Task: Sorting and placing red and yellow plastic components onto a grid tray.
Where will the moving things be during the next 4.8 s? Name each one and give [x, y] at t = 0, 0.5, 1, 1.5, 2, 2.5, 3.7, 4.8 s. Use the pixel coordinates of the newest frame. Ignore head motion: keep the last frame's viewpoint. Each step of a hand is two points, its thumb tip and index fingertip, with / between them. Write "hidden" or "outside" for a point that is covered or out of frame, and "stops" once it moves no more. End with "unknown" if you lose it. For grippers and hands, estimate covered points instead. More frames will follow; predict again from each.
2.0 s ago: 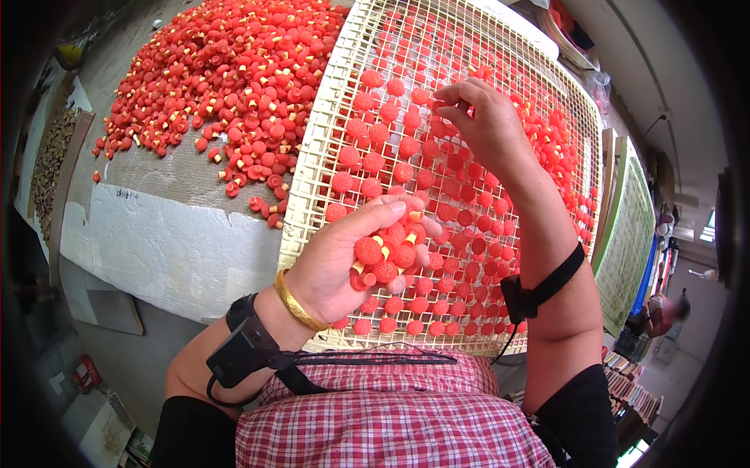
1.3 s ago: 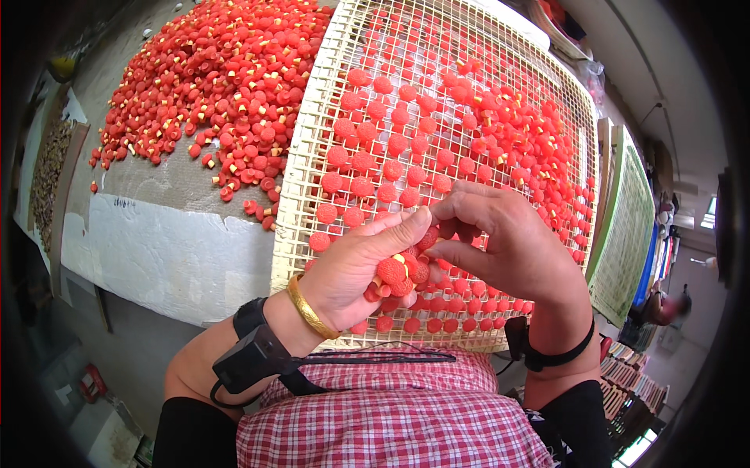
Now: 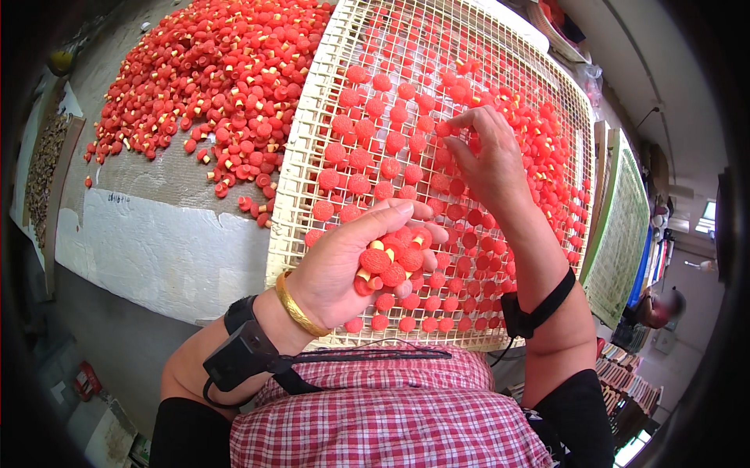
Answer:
red mushroom-shaped plastic component: hidden hidden [471, 119] [455, 110] [448, 113] stops
left hand: [397, 203]/[427, 210] [394, 203]/[422, 210] [391, 203]/[419, 210] [395, 204]/[423, 212] [390, 206]/[416, 211] [387, 210]/[414, 214] stops
right hand: [449, 140]/[457, 127] [458, 138]/[459, 123] [474, 127]/[475, 114] [456, 116]/[461, 104] [482, 151]/[478, 137] [504, 139]/[510, 126] [493, 142]/[495, 129] [492, 110]/[498, 98]

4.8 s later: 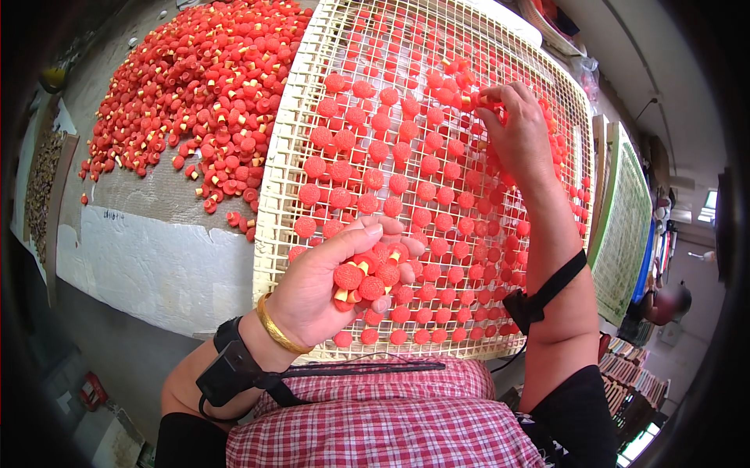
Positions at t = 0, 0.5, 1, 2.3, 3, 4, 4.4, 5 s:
red mushroom-shaped plastic component: [482, 102] [480, 113] [471, 149] hidden hidden hidden hidden hidden
right hand: [483, 110]/[489, 98] [477, 122]/[478, 107] [467, 156]/[467, 139] [458, 129]/[466, 117] [468, 109]/[476, 93] [484, 103]/[490, 98] [461, 190]/[463, 180] [462, 207]/[465, 185]

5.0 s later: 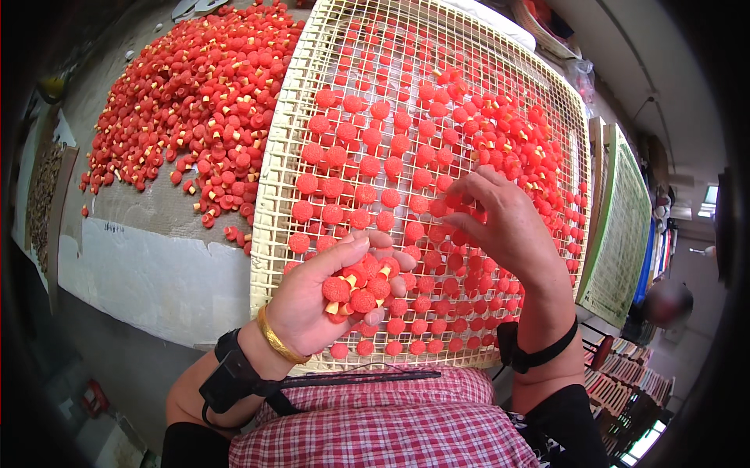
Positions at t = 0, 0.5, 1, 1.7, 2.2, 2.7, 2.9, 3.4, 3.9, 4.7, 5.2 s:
handful of red and yellow plastic components: [357, 287] [357, 287] [357, 286] [357, 285] [356, 286] [355, 284] [355, 284] [354, 285] [356, 287] [352, 302] [353, 304]
left hand: [353, 238]/[388, 242] [354, 237]/[386, 241] [354, 235]/[385, 242] [354, 236]/[388, 239] [352, 234]/[387, 236] [350, 233]/[386, 237] [350, 232]/[386, 236] [350, 233]/[385, 237] [352, 235]/[387, 236] [349, 252]/[383, 253] [350, 254]/[384, 256]
right hand: [455, 218]/[458, 196] [480, 194]/[483, 179] [473, 210]/[484, 195] [472, 217]/[483, 203] [484, 198]/[493, 189] [479, 195]/[486, 184] [476, 201]/[484, 190] [490, 192]/[495, 179] [473, 201]/[473, 185] [471, 197]/[469, 182] [456, 207]/[463, 188]

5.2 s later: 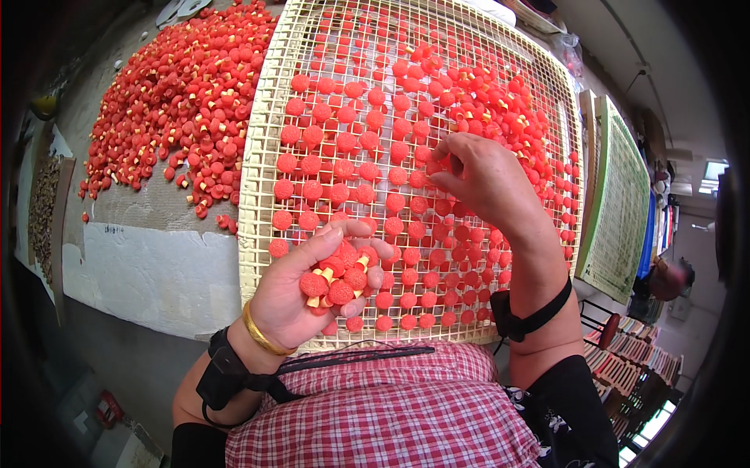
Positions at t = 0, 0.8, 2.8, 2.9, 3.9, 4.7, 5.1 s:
red mushroom-shaped plastic component: hidden [461, 144] [450, 130] stops
right hand: [440, 179]/[445, 160] [461, 156]/[469, 143] [452, 131]/[449, 124] stops

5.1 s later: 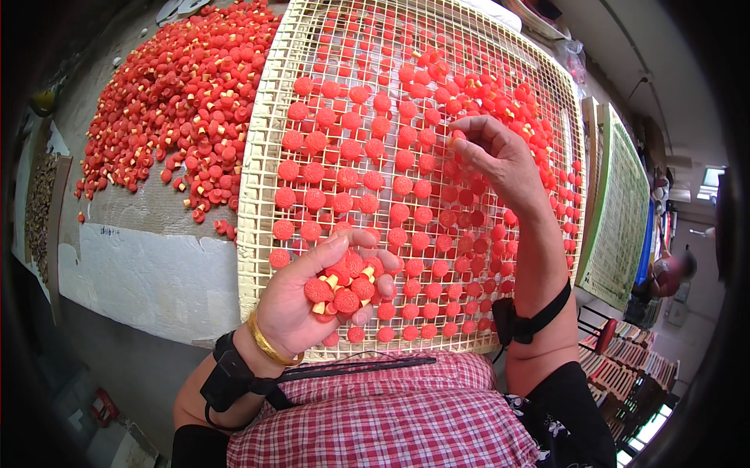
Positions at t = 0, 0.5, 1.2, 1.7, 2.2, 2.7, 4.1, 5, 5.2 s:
red mushroom-shaped plastic component: [457, 137] [467, 130] [528, 129] [473, 135] [453, 138] [442, 150] [439, 153] hidden hidden
left hand: [334, 235]/[369, 241] [335, 237]/[368, 242] [325, 244]/[360, 243] [333, 248]/[362, 255] [333, 245]/[366, 249] stops
right hand: [457, 140]/[452, 130] [473, 131]/[466, 122] [527, 131]/[526, 122] [473, 143]/[476, 126] [452, 145]/[455, 131] [446, 159]/[447, 144] [439, 161]/[445, 150] [443, 160]/[446, 138] [441, 160]/[444, 136]

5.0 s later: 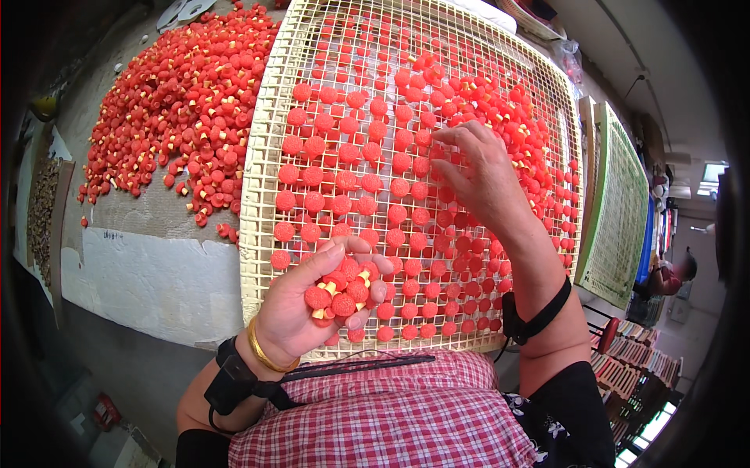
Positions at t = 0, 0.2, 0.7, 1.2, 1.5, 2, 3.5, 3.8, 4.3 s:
handful of red and yellow plastic components: [340, 291] [341, 290] [341, 291] [340, 291] [342, 296] [368, 315] [370, 315] [366, 307] [360, 298]
red mushroom-shaped plastic component: hidden hidden hidden hidden hidden hidden [394, 269] [388, 264] [428, 141]
left hand: [332, 243]/[364, 248] [332, 241]/[365, 246] [330, 241]/[364, 246] [330, 242]/[364, 245] [333, 246]/[367, 250] [367, 257]/[406, 252] [368, 255]/[405, 260] [359, 250]/[397, 258] [351, 248]/[393, 249]
right hand: [440, 162]/[442, 140] [437, 162]/[440, 138] [437, 163]/[438, 139] [442, 161]/[443, 136] [466, 156]/[469, 131] [399, 304]/[389, 272] [394, 282]/[396, 259] [391, 281]/[394, 254] [422, 152]/[430, 132]

